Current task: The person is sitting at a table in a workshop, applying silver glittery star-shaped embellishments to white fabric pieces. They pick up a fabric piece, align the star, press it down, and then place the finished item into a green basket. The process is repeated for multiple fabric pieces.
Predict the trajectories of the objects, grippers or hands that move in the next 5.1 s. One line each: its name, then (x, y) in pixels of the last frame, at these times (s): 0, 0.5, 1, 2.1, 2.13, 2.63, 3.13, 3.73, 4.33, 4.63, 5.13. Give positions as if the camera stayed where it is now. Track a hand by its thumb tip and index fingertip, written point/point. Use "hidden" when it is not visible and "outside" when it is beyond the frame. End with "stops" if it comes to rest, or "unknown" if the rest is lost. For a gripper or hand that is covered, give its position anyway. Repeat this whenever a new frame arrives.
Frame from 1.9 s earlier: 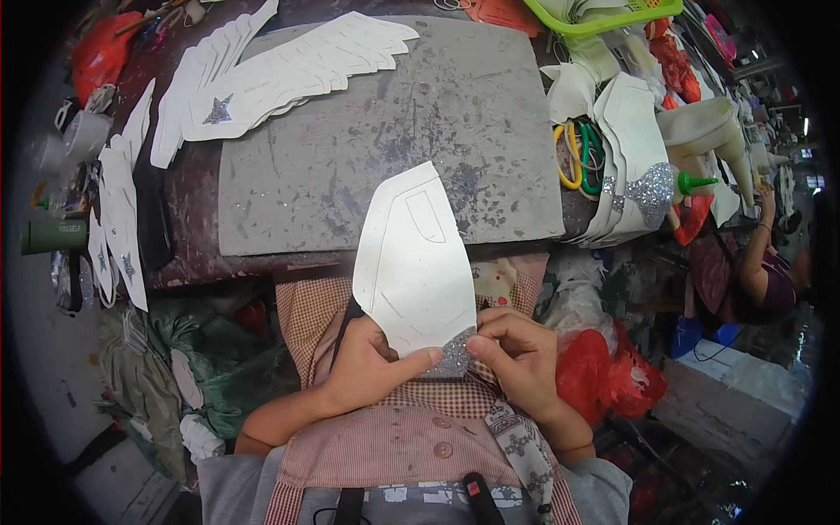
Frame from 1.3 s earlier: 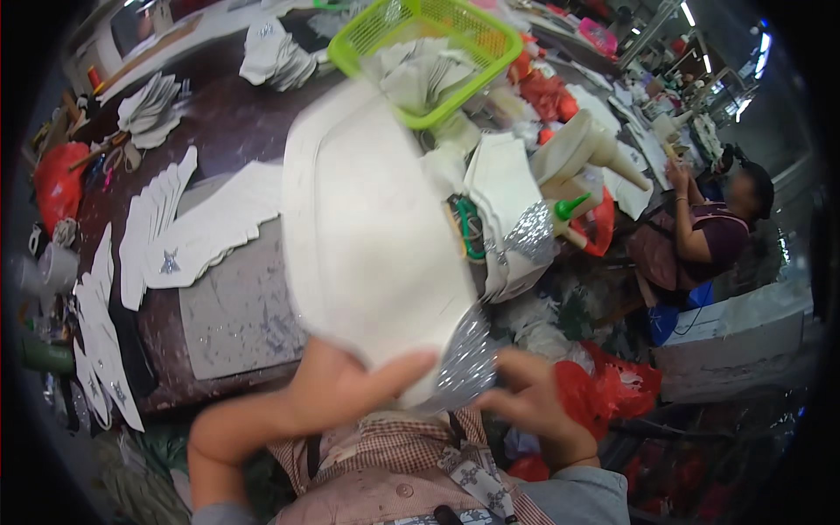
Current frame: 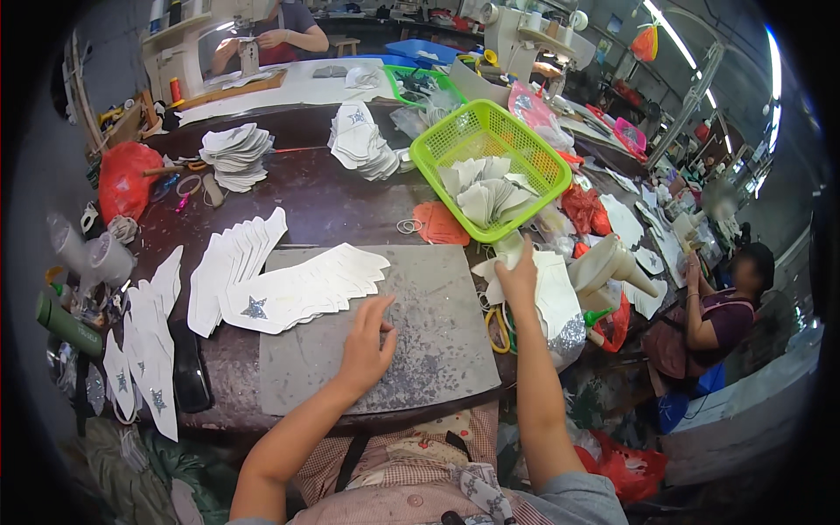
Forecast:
stack of silver glitter patches: (492, 277) (494, 278) (426, 312) (438, 274) (437, 275) (457, 291) stops
silver glitter heel patch: hidden hidden hidden hidden hidden (415, 315) (403, 382) (396, 380) (413, 365) (417, 367) (418, 372)
fanned stack of white star panels: (304, 287) (304, 287) (304, 287) (304, 287) (304, 287) (304, 287) (304, 287) (304, 287) (310, 287) (351, 268) (399, 271)
left hand: (392, 333)/(391, 299) (402, 330)/(399, 299) (425, 313)/(424, 305) (429, 283)/(417, 264) (429, 283)/(418, 265) (417, 322)/(407, 317) (391, 379)/(396, 364) (371, 374)/(353, 331) (292, 298)/(290, 276) (337, 262)/(360, 249) (264, 254)/(246, 235)
right hand: (498, 263)/(524, 237) (497, 267)/(502, 250) (515, 256)/(536, 241) (462, 281)/(467, 270) (463, 279)/(467, 270) (439, 319)/(438, 319) (422, 364)/(419, 374) (418, 355)/(415, 354) (434, 345)/(430, 342) stops

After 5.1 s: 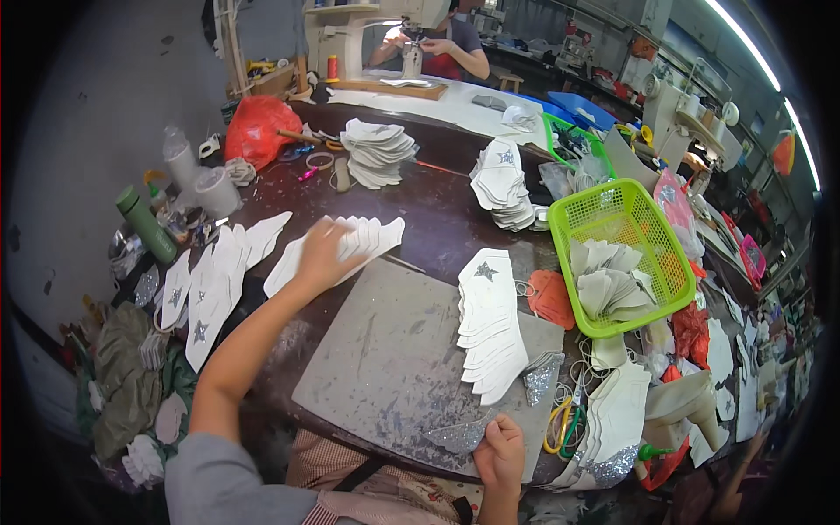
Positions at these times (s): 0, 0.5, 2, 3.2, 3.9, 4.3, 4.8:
silver glitter heel patch: (459, 436) (461, 429) (397, 509) (386, 495) (392, 484) (393, 475) (397, 485)
fanned stack of plain white panels: (344, 245) (323, 245) (357, 345) stops
plain white fabric panel: hidden hidden (341, 452) (431, 426) (432, 426) stops
left hand: (362, 258)/(350, 232) (324, 268)/(327, 257) (390, 487)/(395, 483) (379, 510)/(382, 492) (392, 489)/(393, 484) (395, 480)/(395, 478) (397, 474)/(391, 487)
right hand: (491, 423)/(487, 418) (494, 418)/(486, 408) (415, 507)/(417, 479) (428, 504)/(425, 492) (412, 500)/(408, 493) (409, 492)/(406, 481) (408, 492)/(407, 482)

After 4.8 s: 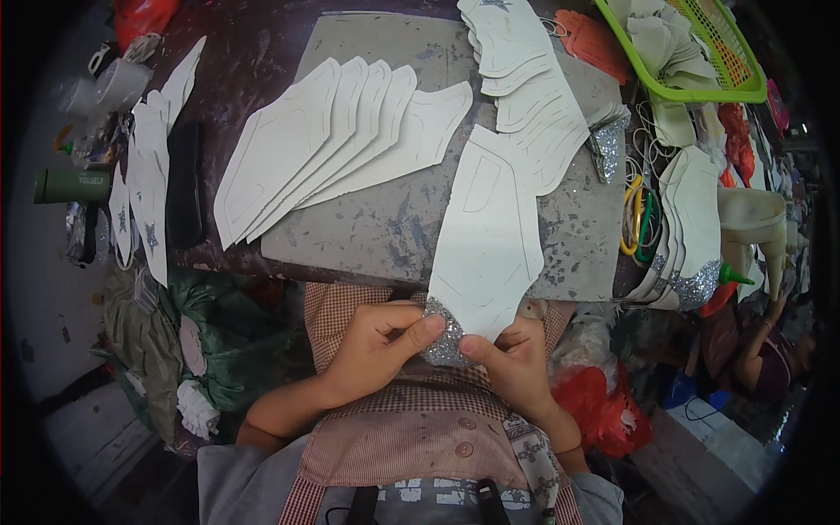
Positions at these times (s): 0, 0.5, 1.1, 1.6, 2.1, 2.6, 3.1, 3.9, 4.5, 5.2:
silver glitter heel patch: (444, 336) (449, 358) (463, 323) (436, 324) (491, 427) (470, 390) (469, 406) (550, 420) (531, 414) (512, 398)
plain white fabric panel: (486, 230) (469, 249) (388, 372) (361, 352) (430, 358) hidden hidden hidden hidden hidden
white panel with silver star: (505, 29) (505, 29) (505, 29) (496, 20) (598, 279) (528, 291) (525, 310) (558, 309) (539, 337) (507, 311)
left hand: (441, 322)/(436, 341) (444, 345)/(436, 343) (430, 373)/(426, 261) (372, 313)/(391, 270) (454, 420)/(470, 399) (425, 379)/(435, 331) (435, 399)/(445, 375) (504, 412)/(520, 368) (511, 402)/(524, 350) (503, 399)/(509, 357)
right hand: (462, 342)/(457, 325) (471, 362)/(464, 343) (524, 54)/(546, 54) (503, 48)/(535, 34) (587, 303)/(579, 283) (491, 345)/(490, 331) (492, 363)/(490, 341) (523, 429)/(543, 418) (518, 425)/(524, 403) (527, 398)/(535, 398)

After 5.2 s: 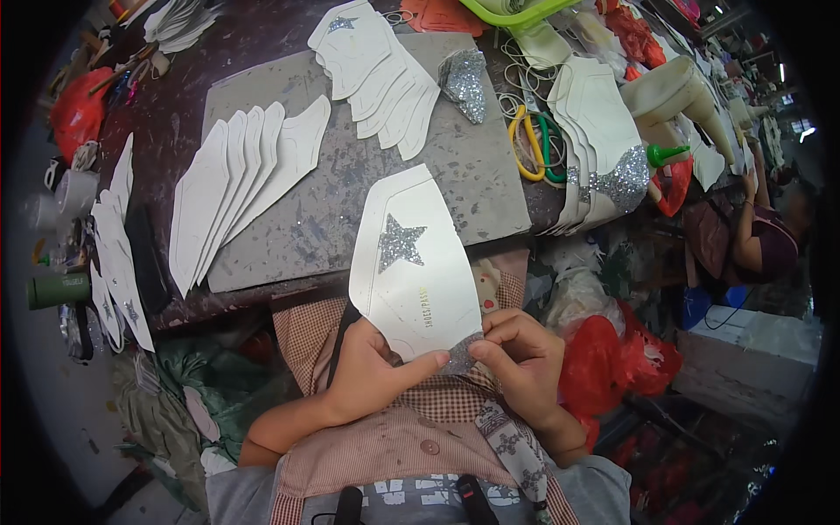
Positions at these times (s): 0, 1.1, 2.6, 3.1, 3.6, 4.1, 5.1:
silver glitter heel patch: (462, 356) hidden (631, 205) (630, 193) stops
white panel with silver star: (413, 269) (429, 284) (623, 144) (617, 129) stops
silver glitter heel patch: hidden hidden hidden hidden (470, 72) (413, 177) (363, 256)
left hand: (442, 355)/(436, 313) (424, 384)/(445, 349) (276, 336)/(272, 321) (325, 330)/(323, 321) (404, 314)/(408, 301) (406, 249)/(390, 183) (353, 261)/(371, 256)
right hand: (473, 349)/(481, 347) (467, 316)/(464, 295) (648, 161)/(656, 145) (539, 110)/(546, 90) (475, 75)/(500, 67) (453, 158)/(455, 141) (384, 221)/(380, 224)

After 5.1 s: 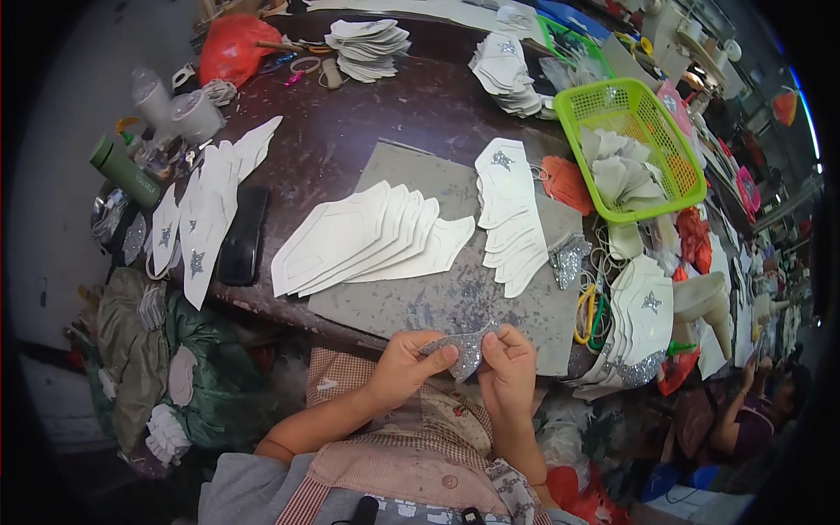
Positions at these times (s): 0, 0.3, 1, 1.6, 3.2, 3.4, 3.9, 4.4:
silver glitter heel patch: (462, 350) (495, 368) (479, 420) (466, 421) (452, 412) (450, 405) (455, 399) (458, 409)
plain white fabric panel: (328, 236) (328, 236) (406, 352) (402, 358) (479, 341) (478, 339) (481, 336) (485, 338)
left hand: (456, 351)/(465, 353) (374, 206)/(362, 170) (467, 379)/(489, 350) (464, 394)/(495, 336) (452, 414)/(451, 407) (451, 407)/(447, 403) (458, 401)/(454, 398) (457, 396)/(438, 412)
right hand: (488, 335)/(484, 335) (520, 363)/(520, 351) (496, 408)/(502, 377) (483, 409)/(483, 382) (478, 425)/(478, 410) (471, 421)/(470, 411) (479, 409)/(474, 394) (469, 406)/(465, 394)

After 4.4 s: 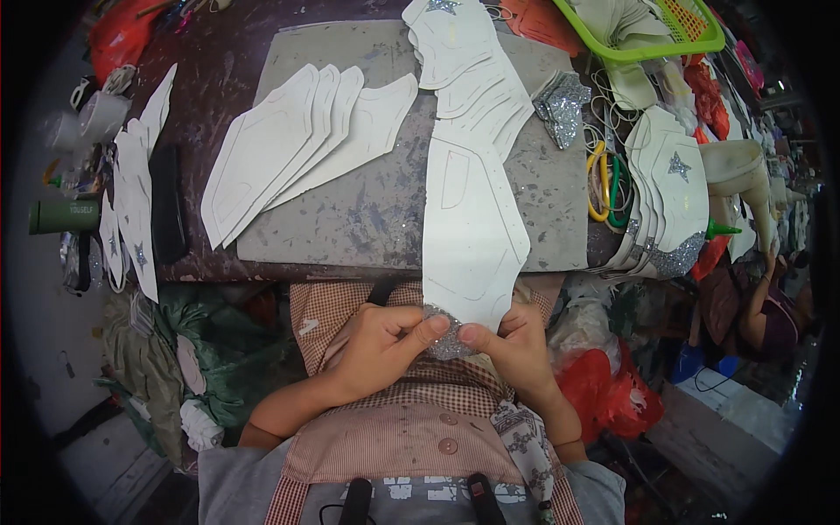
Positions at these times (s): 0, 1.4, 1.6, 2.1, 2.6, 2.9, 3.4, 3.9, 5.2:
silver glitter heel patch: (449, 337) (379, 506) (391, 363) (418, 340) (483, 380) (462, 368) (454, 383) (489, 395) (546, 385)
plain white fabric panel: (472, 230) (256, 428) (308, 390) hidden hidden hidden hidden hidden hidden
white panel with silver star: (449, 34) (454, 33) (451, 32) (450, 29) (618, 256) (523, 271) (518, 300) (547, 317) (521, 304)
left hand: (444, 322)/(427, 343) (327, 508)/(331, 507) (364, 398)/(355, 363) (377, 358)/(382, 338) (431, 387)/(442, 372) (426, 357)/(435, 338) (421, 373)/(430, 353) (462, 381)/(468, 365) (529, 396)/(530, 342)
right hand: (462, 332)/(455, 314) (452, 75)/(469, 68) (457, 59)/(488, 52) (448, 47)/(479, 25) (591, 282)/(585, 246) (478, 306)/(489, 275) (478, 346)/(492, 303) (523, 356)/(539, 296) (522, 395)/(535, 396)

